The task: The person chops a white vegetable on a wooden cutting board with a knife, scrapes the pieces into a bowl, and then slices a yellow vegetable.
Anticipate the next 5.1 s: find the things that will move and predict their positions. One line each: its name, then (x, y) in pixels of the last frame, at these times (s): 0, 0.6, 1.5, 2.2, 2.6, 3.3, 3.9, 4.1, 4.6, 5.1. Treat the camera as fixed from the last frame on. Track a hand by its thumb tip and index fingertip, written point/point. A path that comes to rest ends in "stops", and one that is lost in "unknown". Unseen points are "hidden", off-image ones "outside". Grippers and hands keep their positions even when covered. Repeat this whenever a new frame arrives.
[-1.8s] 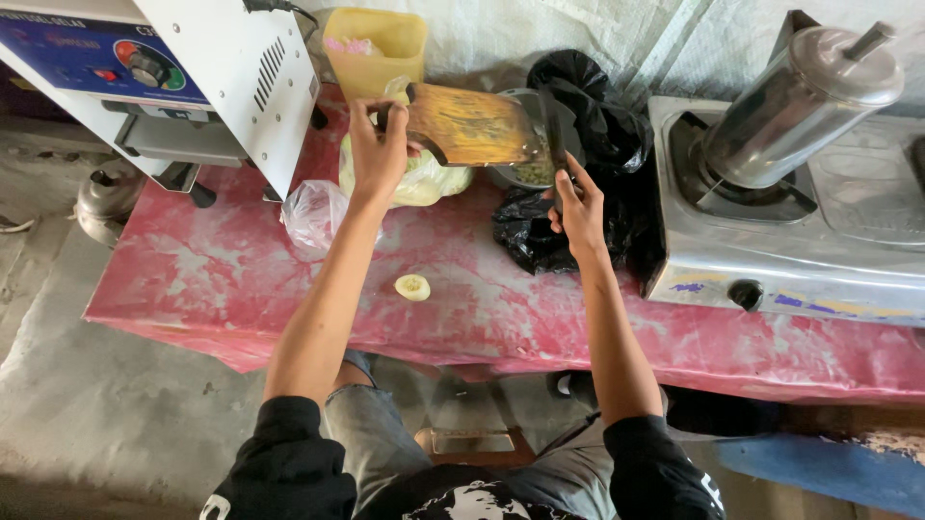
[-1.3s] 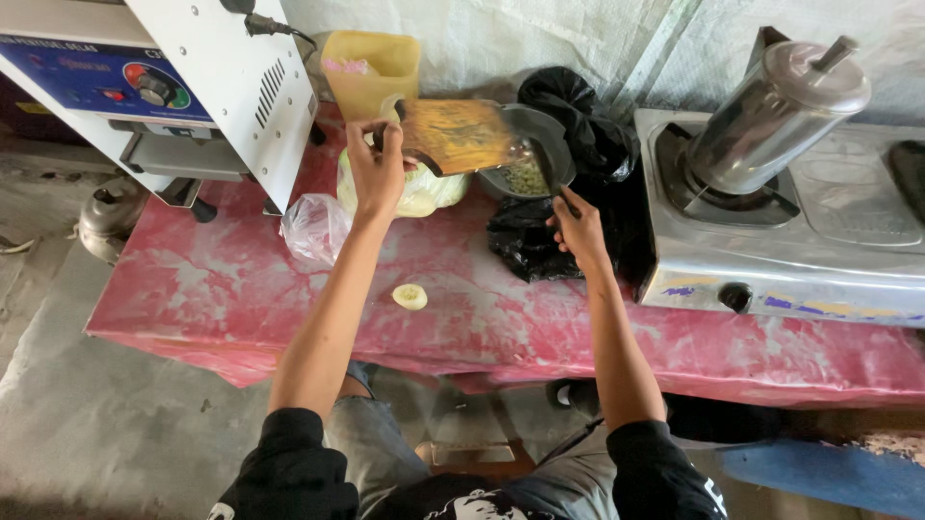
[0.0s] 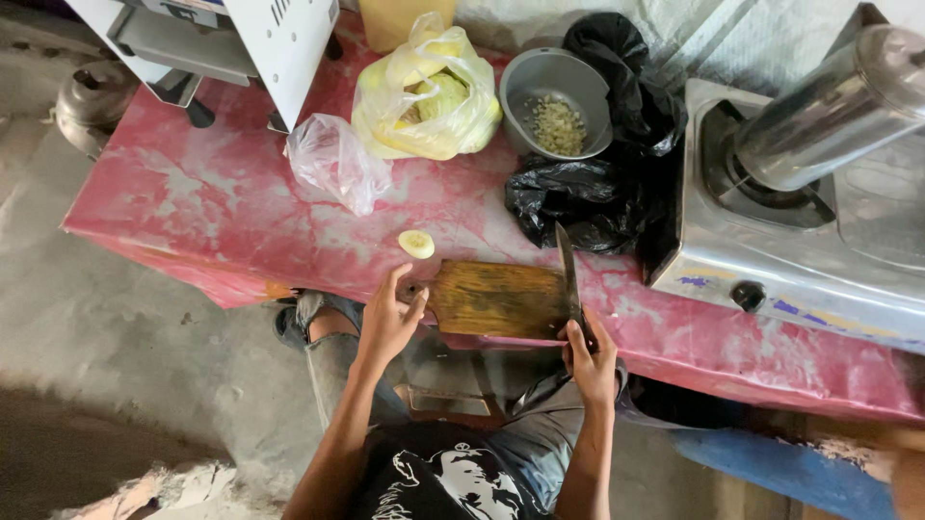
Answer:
black-handled knife: (571, 286) (556, 288) (551, 292) (541, 289) (551, 294) (531, 298) (529, 302) (527, 305) (506, 309) (506, 308)
yellow vegetable chunk: (416, 243) (425, 238) (485, 274) (497, 281) (485, 276) (493, 277) (488, 277) (485, 281) (482, 282) (479, 286)
left hand: (423, 291)/(404, 265) (434, 248)/(427, 218) (496, 287)/(484, 252) (497, 295)/(500, 266) (494, 288)/(501, 271) (494, 289)/(487, 255) (494, 290)/(501, 271) (492, 288)/(487, 264) (489, 286)/(487, 269) (490, 288)/(487, 272)
right hand: (570, 321)/(571, 301) (557, 328)/(564, 306) (552, 331)/(558, 310) (543, 331)/(551, 308) (548, 334)/(558, 313) (529, 339)/(536, 319) (530, 346)/(538, 325) (524, 349)/(533, 327) (504, 353)/(516, 332) (504, 354)/(517, 322)

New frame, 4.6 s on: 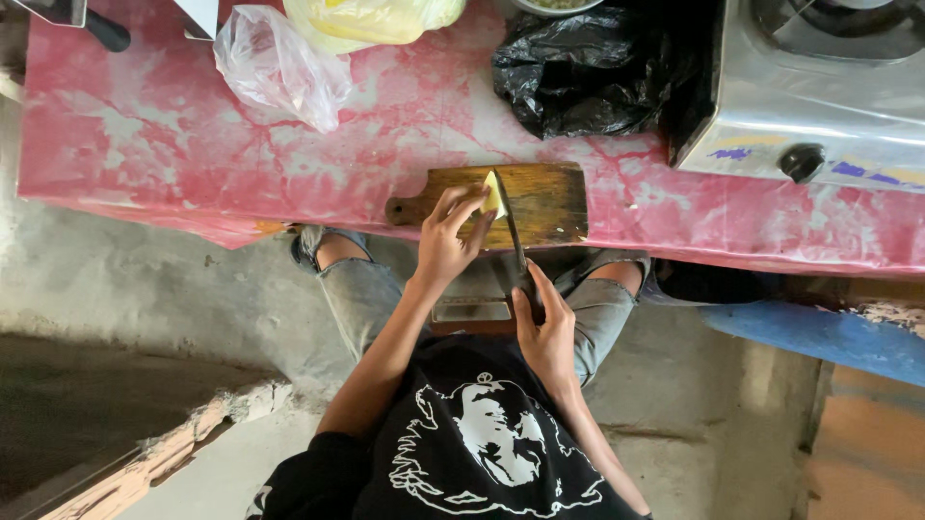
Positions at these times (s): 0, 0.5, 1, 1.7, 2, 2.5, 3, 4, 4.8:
black-handled knife: (515, 238) (514, 238) (512, 232) (508, 226) (501, 228) (500, 228) (495, 224) (496, 234) (527, 229)
thick round yellow vegetable slice: hidden hidden hidden hidden hidden hidden hidden (493, 193) (525, 182)
left hand: (493, 212)/(487, 192) (495, 212)/(489, 194) (494, 214)/(491, 194) (486, 215)/(488, 193) (485, 216)/(485, 194) (481, 214)/(482, 195) (479, 213)/(481, 193) (476, 204)/(477, 188) (483, 204)/(475, 179)
right hand: (515, 291)/(529, 264) (516, 293)/(529, 254) (513, 288)/(527, 249) (506, 279)/(520, 239) (502, 280)/(514, 240) (499, 278)/(512, 239) (496, 274)/(508, 234) (502, 294)/(513, 256) (535, 272)/(537, 239)

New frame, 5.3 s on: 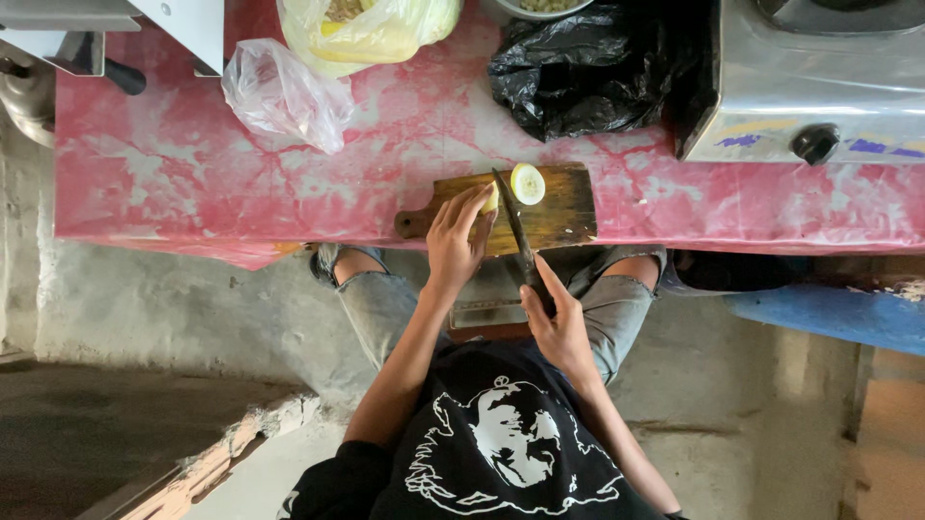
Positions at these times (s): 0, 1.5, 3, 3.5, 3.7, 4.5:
black-handled knife: (517, 231) (523, 224) (518, 214) (542, 212) (561, 212) (564, 235)
right hand: (524, 291)/(532, 253) (529, 283)/(544, 246) (524, 277)/(535, 234) (542, 279)/(549, 231) (547, 278)/(566, 233) (556, 290)/(574, 249)

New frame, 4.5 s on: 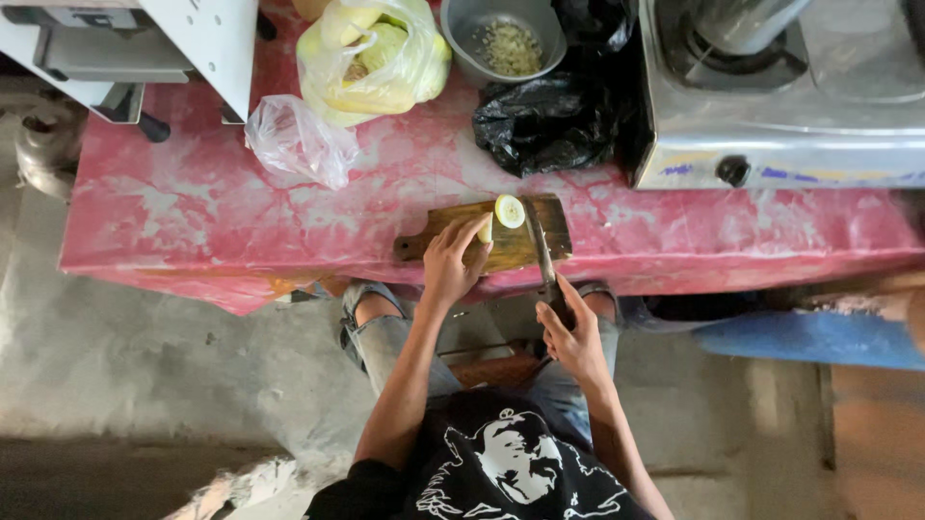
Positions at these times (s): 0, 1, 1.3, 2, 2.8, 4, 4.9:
black-handled knife: (543, 259) (555, 245) (532, 249) (530, 246) (530, 242) (521, 251) (537, 255)
right hand: (540, 307)/(552, 272) (546, 292)/(565, 256) (528, 295)/(541, 258) (529, 295)/(541, 257) (530, 294)/(542, 257) (525, 297)/(533, 265) (536, 302)/(546, 268)

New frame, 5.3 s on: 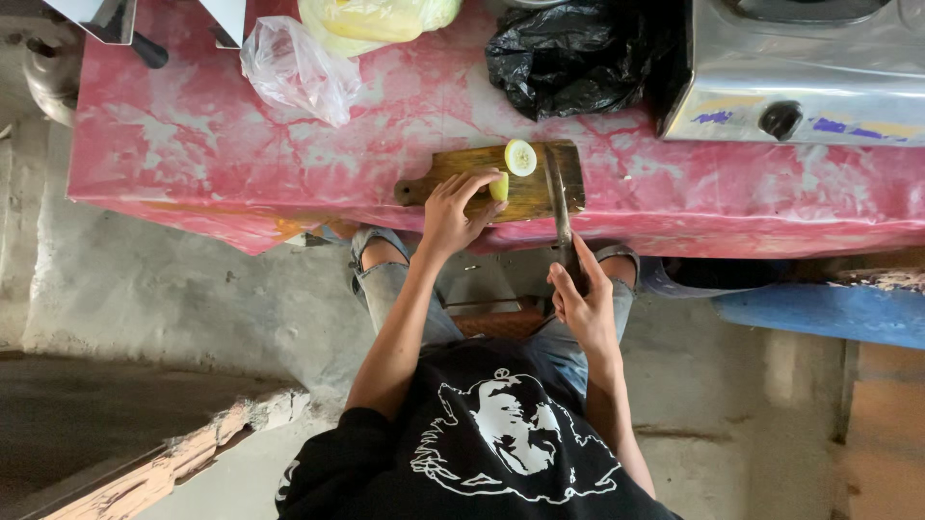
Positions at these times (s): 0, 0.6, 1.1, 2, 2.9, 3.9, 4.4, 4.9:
black-handled knife: (561, 215) (539, 217) (536, 220) (516, 227) (512, 229) (508, 230) stops
left hand: (507, 201)/(499, 175) (505, 209)/(493, 177) (504, 208)/(488, 181) (495, 202)/(486, 193) (491, 200)/(486, 188) (487, 205)/(483, 198) stops
right hand: (554, 267)/(570, 231) (534, 274)/(551, 239) (531, 276)/(548, 240) (517, 278)/(529, 245) (515, 284)/(526, 247) (509, 280)/(520, 243) stops

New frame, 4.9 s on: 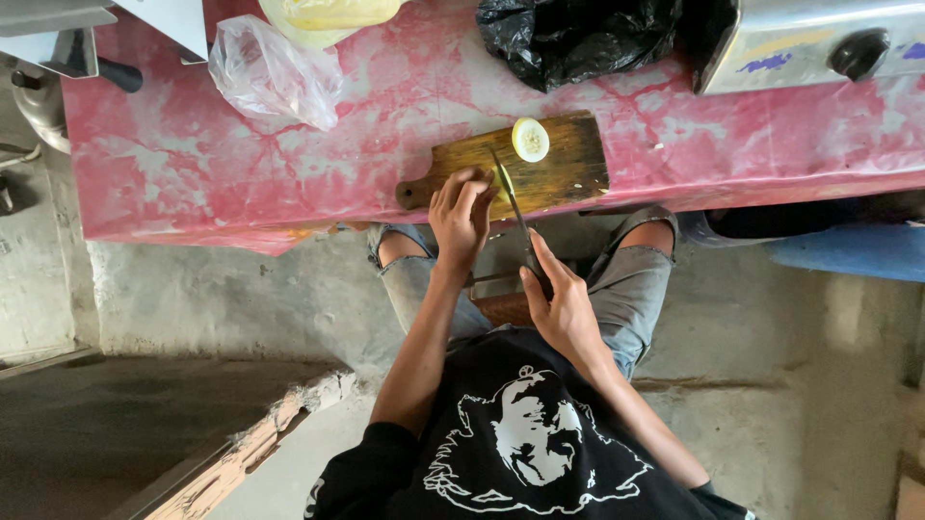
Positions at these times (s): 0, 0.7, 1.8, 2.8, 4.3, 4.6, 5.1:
black-handled knife: (517, 215) (505, 198) (496, 184) (518, 209) (530, 208) stops
yellow vegetable chunk: (493, 181) (484, 179) (480, 176) (483, 169) (494, 191) (493, 192) (496, 199)
thin round yellow vegetable slice: (507, 181) (507, 181) (507, 181) (512, 188) (533, 198) stops
left hand: (495, 190)/(487, 186) (485, 182)/(480, 183) (494, 181)/(479, 171) (493, 180)/(478, 160) (499, 194)/(498, 187) (500, 195)/(498, 186) (507, 208)/(501, 187)
right hand: (524, 271)/(535, 229) (512, 252)/(520, 212) (507, 234)/(511, 193) (528, 258)/(536, 221) (538, 262)/(543, 224) stops

